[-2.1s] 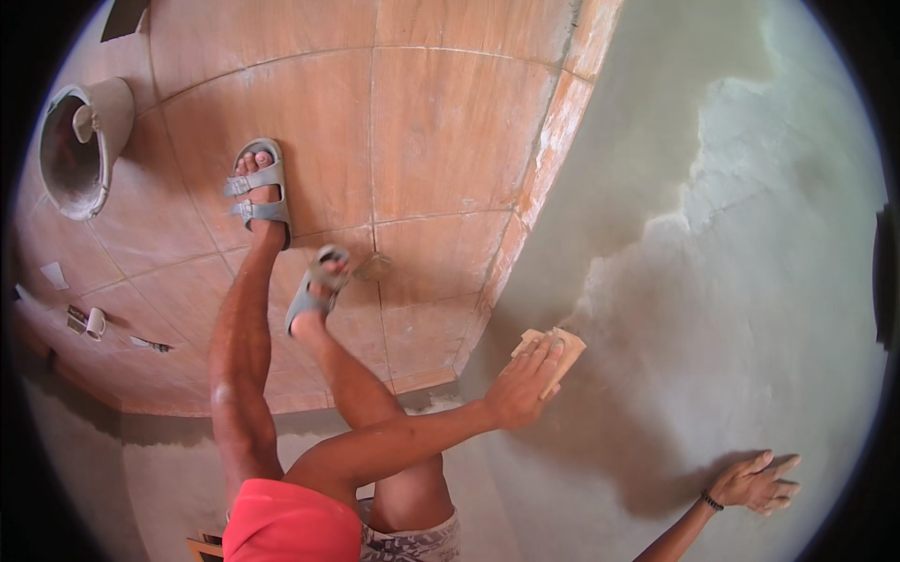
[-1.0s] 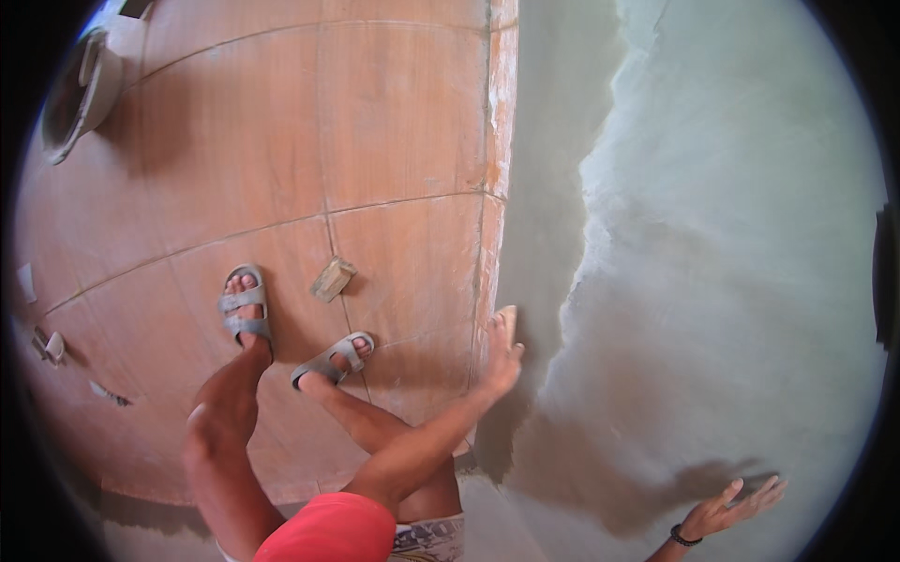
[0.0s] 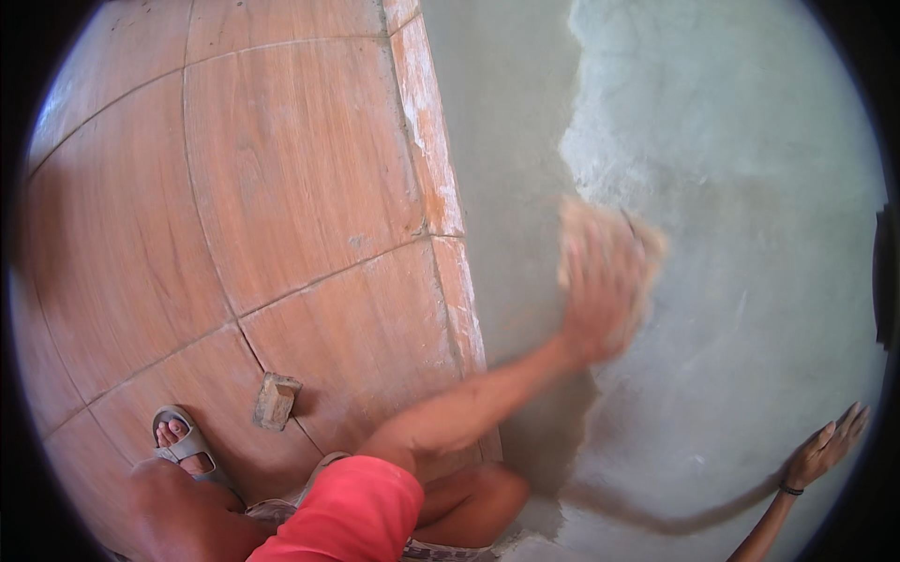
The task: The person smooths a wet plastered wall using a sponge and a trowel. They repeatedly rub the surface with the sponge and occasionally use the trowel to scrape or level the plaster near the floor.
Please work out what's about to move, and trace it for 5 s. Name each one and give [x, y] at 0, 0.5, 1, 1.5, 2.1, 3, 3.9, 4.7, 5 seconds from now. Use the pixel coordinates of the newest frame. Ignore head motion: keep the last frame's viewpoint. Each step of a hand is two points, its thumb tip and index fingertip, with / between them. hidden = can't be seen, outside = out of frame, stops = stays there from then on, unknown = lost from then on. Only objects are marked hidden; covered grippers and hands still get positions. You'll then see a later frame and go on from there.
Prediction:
folded tan smoothing pad: [612, 263] [598, 296] [516, 208] [537, 98] [571, 193] [492, 73] outside outside [545, 9]
left hand: [626, 308]/[618, 257] [617, 319]/[602, 260] [565, 231]/[537, 186] [608, 154]/[570, 99] [598, 229]/[579, 169] [566, 95]/[523, 54] [591, 13]/outside [587, 0]/outside [569, 1]/outside

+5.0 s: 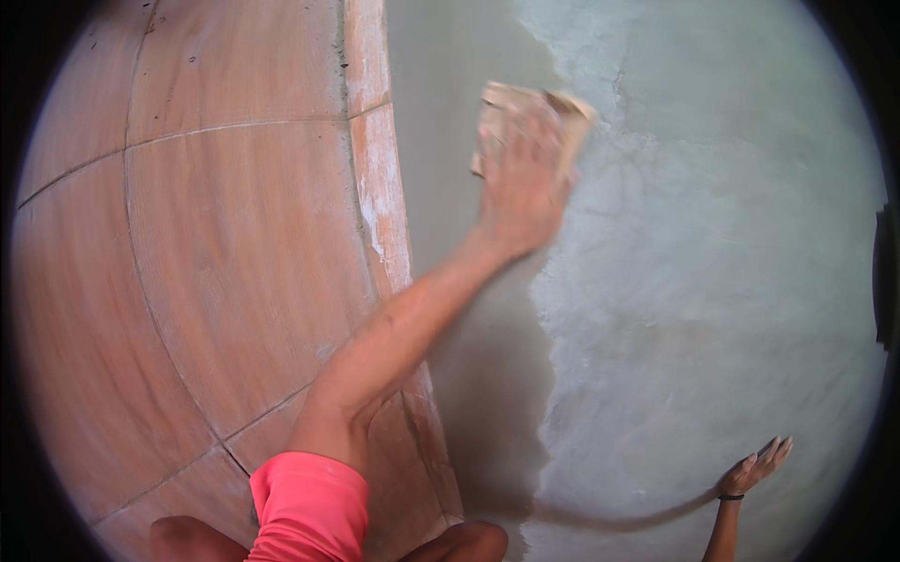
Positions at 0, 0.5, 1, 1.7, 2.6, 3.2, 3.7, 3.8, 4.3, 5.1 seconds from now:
folded tan smoothing pad: [532, 135] [507, 83] [506, 64] [542, 143] [616, 154] [555, 119] [527, 88] [471, 48] [447, 5] [425, 192]
left hand: [558, 131]/[529, 80] [569, 109]/[537, 62] [580, 102]/[546, 52] [575, 176]/[555, 121] [638, 199]/[632, 135] [581, 147]/[563, 89] [552, 94]/[530, 48] [510, 54]/[479, 21] [497, 6]/outside [485, 232]/[447, 197]

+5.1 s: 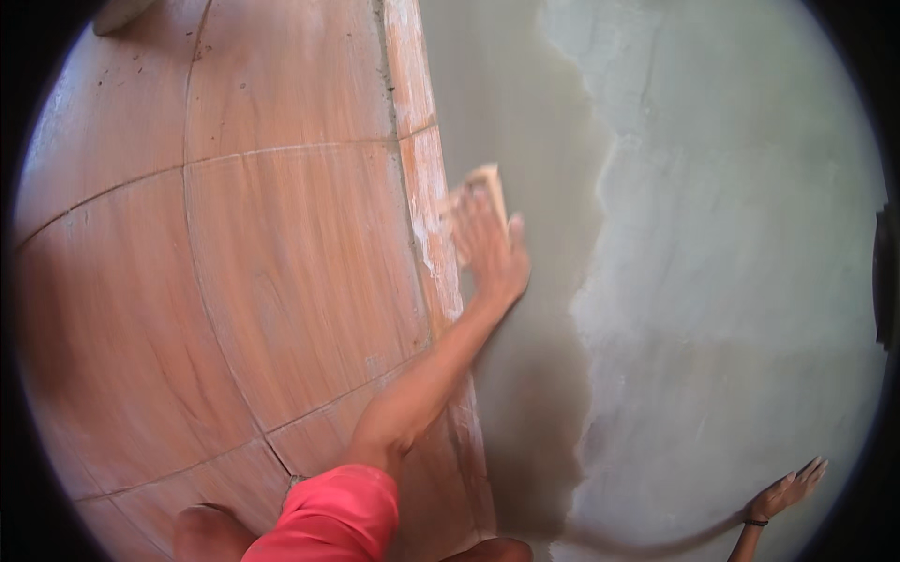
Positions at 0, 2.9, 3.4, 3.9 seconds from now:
folded tan smoothing pad: [474, 211] [582, 438] [593, 441] [591, 463]
left hand: [532, 249]/[496, 215] [586, 459]/[590, 431] [599, 468]/[609, 437] [588, 475]/[607, 451]

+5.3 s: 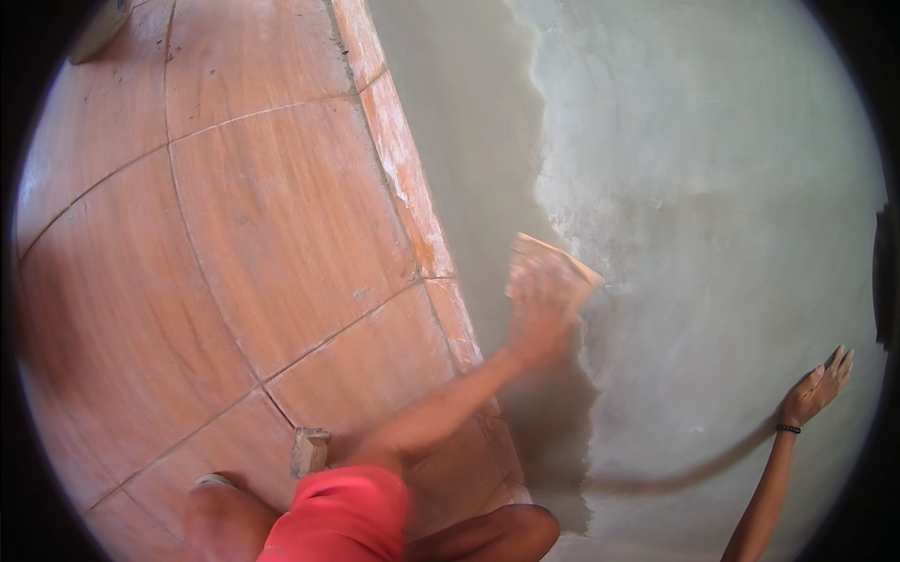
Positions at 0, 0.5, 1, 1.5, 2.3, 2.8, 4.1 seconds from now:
folded tan smoothing pad: [553, 275] [483, 196] [482, 110] [640, 421] hidden hidden [493, 462]
left hand: [575, 300]/[559, 255] [541, 219]/[510, 180] [548, 141]/[506, 99] [630, 435]/[626, 421] [538, 215]/[493, 183] [594, 303]/[556, 265] [497, 451]/[480, 423]
right hand: [826, 366]/[844, 342] [827, 368]/[847, 345] [824, 371]/[844, 348] [777, 389]/[797, 357] [471, 493]/[475, 487] [450, 487]/[454, 481] [506, 481]/[495, 468]

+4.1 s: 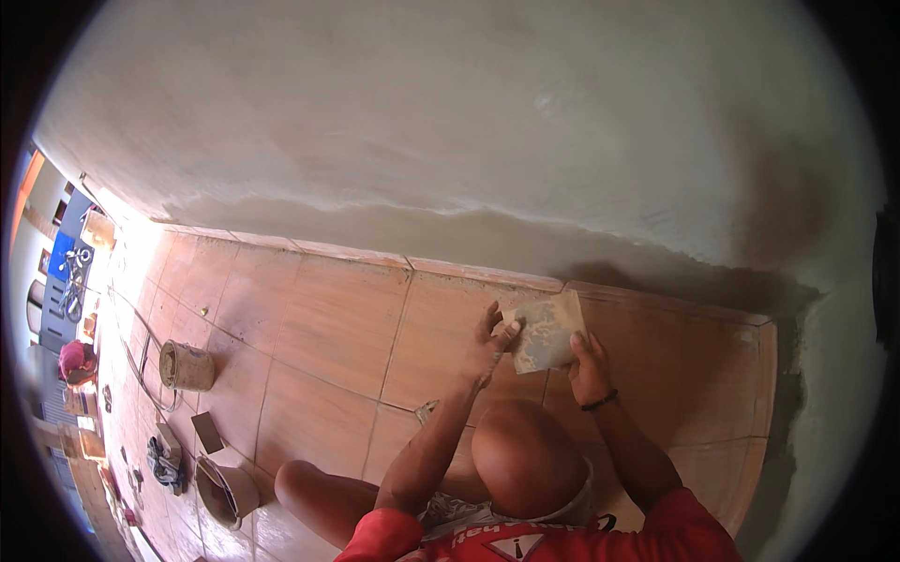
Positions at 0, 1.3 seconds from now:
folded tan smoothing pad: [546, 332] [717, 382]
left hand: [515, 324]/[510, 311] [652, 29]/outside
right hand: [574, 338]/[565, 333] [724, 375]/[722, 374]

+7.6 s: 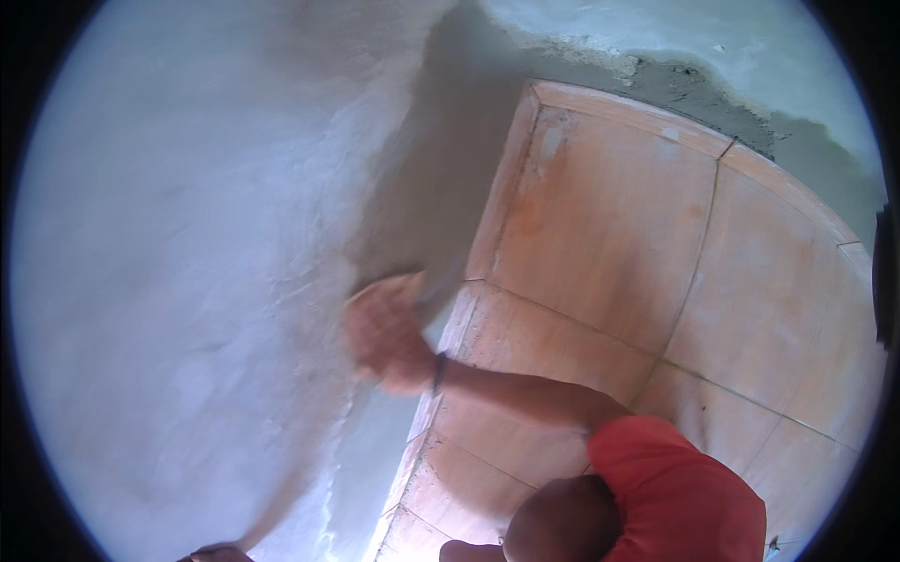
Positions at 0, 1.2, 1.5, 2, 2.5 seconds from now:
folded tan smoothing pad: [387, 306] [337, 368] [384, 179] [380, 340] [441, 322]
left hand: [195, 558]/[174, 560] outside outside [197, 556]/[203, 561] [198, 556]/[201, 560]
right hand: [348, 347]/[343, 289] [312, 369]/[310, 318] [339, 246]/[344, 182] [346, 392]/[352, 331] [402, 347]/[429, 307]

